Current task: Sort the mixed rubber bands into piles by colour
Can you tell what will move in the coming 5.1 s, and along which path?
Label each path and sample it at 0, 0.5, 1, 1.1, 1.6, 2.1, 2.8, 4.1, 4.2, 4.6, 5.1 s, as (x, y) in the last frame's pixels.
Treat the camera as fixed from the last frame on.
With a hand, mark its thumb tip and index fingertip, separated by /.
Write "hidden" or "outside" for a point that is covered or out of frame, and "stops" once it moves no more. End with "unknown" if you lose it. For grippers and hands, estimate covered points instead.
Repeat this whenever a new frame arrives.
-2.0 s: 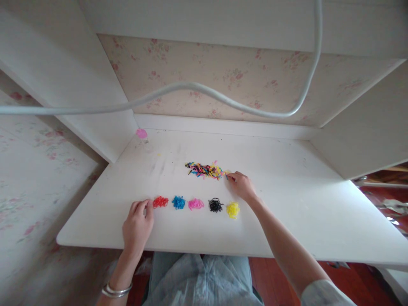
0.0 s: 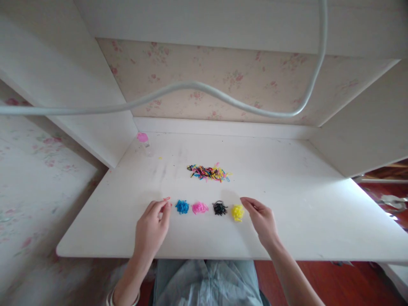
pink rubber band: hidden hidden (204, 180) (200, 183) (193, 207) (199, 206) hidden hidden hidden hidden hidden
red rubber band: hidden hidden hidden hidden hidden hidden hidden (223, 176) (214, 181) (166, 201) (166, 199)
left hand: (168, 207)/(169, 205) (209, 184)/(205, 185) (206, 183)/(204, 184) (202, 186)/(200, 188) (192, 214)/(190, 216) (196, 212)/(195, 214) (189, 213)/(189, 209) (160, 223)/(159, 218) stops
right hand: (243, 201)/(240, 200) (253, 207)/(247, 207) (253, 207)/(246, 208) (253, 207)/(246, 208) (252, 208)/(245, 209) (251, 208)/(245, 209) (250, 204)/(244, 205) (227, 178)/(224, 180) (218, 183)/(216, 186) (175, 207)/(175, 210) (180, 204)/(180, 208)

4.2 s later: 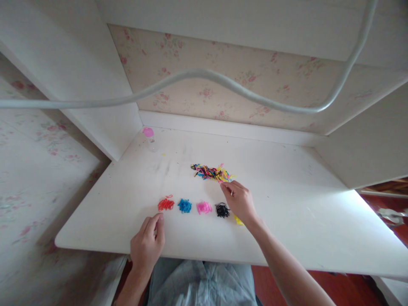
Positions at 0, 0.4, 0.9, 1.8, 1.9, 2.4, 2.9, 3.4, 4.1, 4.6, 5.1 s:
red rubber band: (220, 182) (170, 199) (169, 197) hidden hidden hidden hidden hidden hidden hidden hidden
red rubber band: hidden hidden hidden hidden hidden (202, 174) (190, 178) (168, 196) stops
left hand: (162, 221)/(162, 217) (161, 221)/(162, 216) (160, 221)/(161, 216) (204, 181)/(203, 181) (204, 179)/(203, 179) (205, 175)/(203, 176) (192, 183)/(190, 182) (164, 200)/(164, 198) (161, 199)/(160, 197) (152, 213)/(150, 211) (153, 215)/(152, 212)
right hand: (224, 185)/(220, 187) (179, 206)/(178, 208) (184, 203)/(183, 207) (258, 211)/(251, 211) (258, 211)/(251, 211) (257, 210)/(251, 210) (256, 212)/(250, 212) (254, 213)/(248, 213) (255, 213)/(249, 212) (239, 189)/(236, 186) (239, 183)/(236, 185)

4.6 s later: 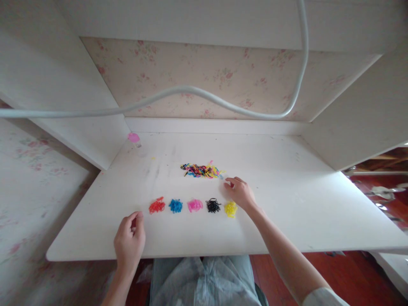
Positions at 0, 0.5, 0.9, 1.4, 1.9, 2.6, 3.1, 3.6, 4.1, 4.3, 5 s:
blue rubber band: (221, 177) (223, 177) (213, 188) (178, 200) hidden hidden hidden hidden hidden hidden hidden
blue rubber band: hidden hidden hidden hidden hidden hidden hidden (189, 171) (180, 188) (176, 196) (176, 198)
left hand: (141, 216)/(140, 215) (143, 218)/(142, 215) (144, 217)/(143, 216) (146, 218)/(145, 216) (144, 217)/(144, 215) (171, 200)/(172, 199) (193, 177)/(192, 175) (191, 173)/(192, 173) unknown
right hand: (227, 184)/(225, 181) (227, 178)/(224, 180) (217, 190)/(214, 192) (181, 203)/(181, 205) (180, 200)/(182, 203) (239, 201)/(234, 203) stops

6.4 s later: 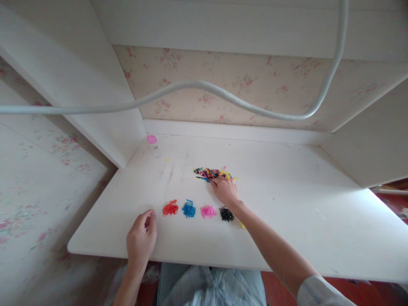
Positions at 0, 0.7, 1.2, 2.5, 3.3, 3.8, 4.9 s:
blue rubber band: (210, 180) (191, 201) (190, 202) hidden hidden hidden hidden
blue rubber band: hidden hidden hidden hidden (202, 175) (201, 174) (192, 198)
left hand: (154, 215)/(153, 212) (156, 216)/(155, 213) (155, 216)/(154, 212) (207, 180)/(205, 179) (204, 181)/(203, 181) (202, 180)/(204, 177) (195, 199)/(196, 203)
right hand: (212, 181)/(211, 184) (198, 200)/(198, 206) (206, 197)/(207, 207) (258, 208)/(251, 211) stops

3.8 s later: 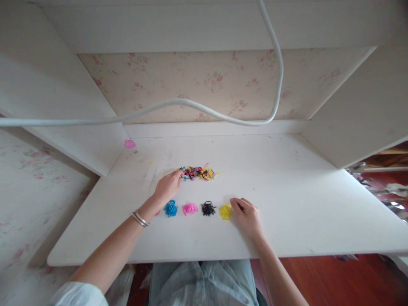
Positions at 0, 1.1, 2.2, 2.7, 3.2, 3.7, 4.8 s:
blue rubber band: (182, 173) (174, 198) stops
blue rubber band: hidden hidden (185, 179) (183, 181) (169, 201) (168, 202) hidden
left hand: (181, 179)/(184, 176) (174, 198)/(177, 202) (131, 219)/(133, 215) (133, 220)/(135, 215) (135, 220)/(136, 216) (135, 219)/(137, 215) (189, 179)/(189, 180)
right hand: (234, 200)/(229, 204) (233, 201)/(229, 204) (185, 182)/(187, 184) (185, 183)/(185, 188) (173, 202)/(173, 206) (190, 195)/(189, 200) (237, 210)/(233, 211)

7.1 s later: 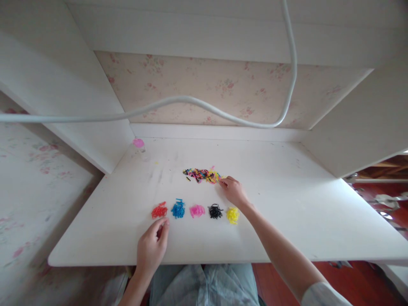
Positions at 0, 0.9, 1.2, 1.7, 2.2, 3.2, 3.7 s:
yellow rubber band: (220, 178) (226, 182) (229, 186) (228, 182) (228, 183) (235, 210) hidden
left hand: (167, 225)/(167, 221) (168, 225)/(168, 221) (169, 225)/(168, 221) (169, 226)/(169, 222) (170, 226)/(169, 221) (181, 225)/(182, 221) (226, 196)/(222, 197)
right hand: (221, 183)/(218, 183) (230, 184)/(226, 186) (234, 188)/(230, 189) (232, 182)/(229, 183) (231, 185)/(228, 185) (244, 212)/(239, 212) (254, 208)/(248, 210)

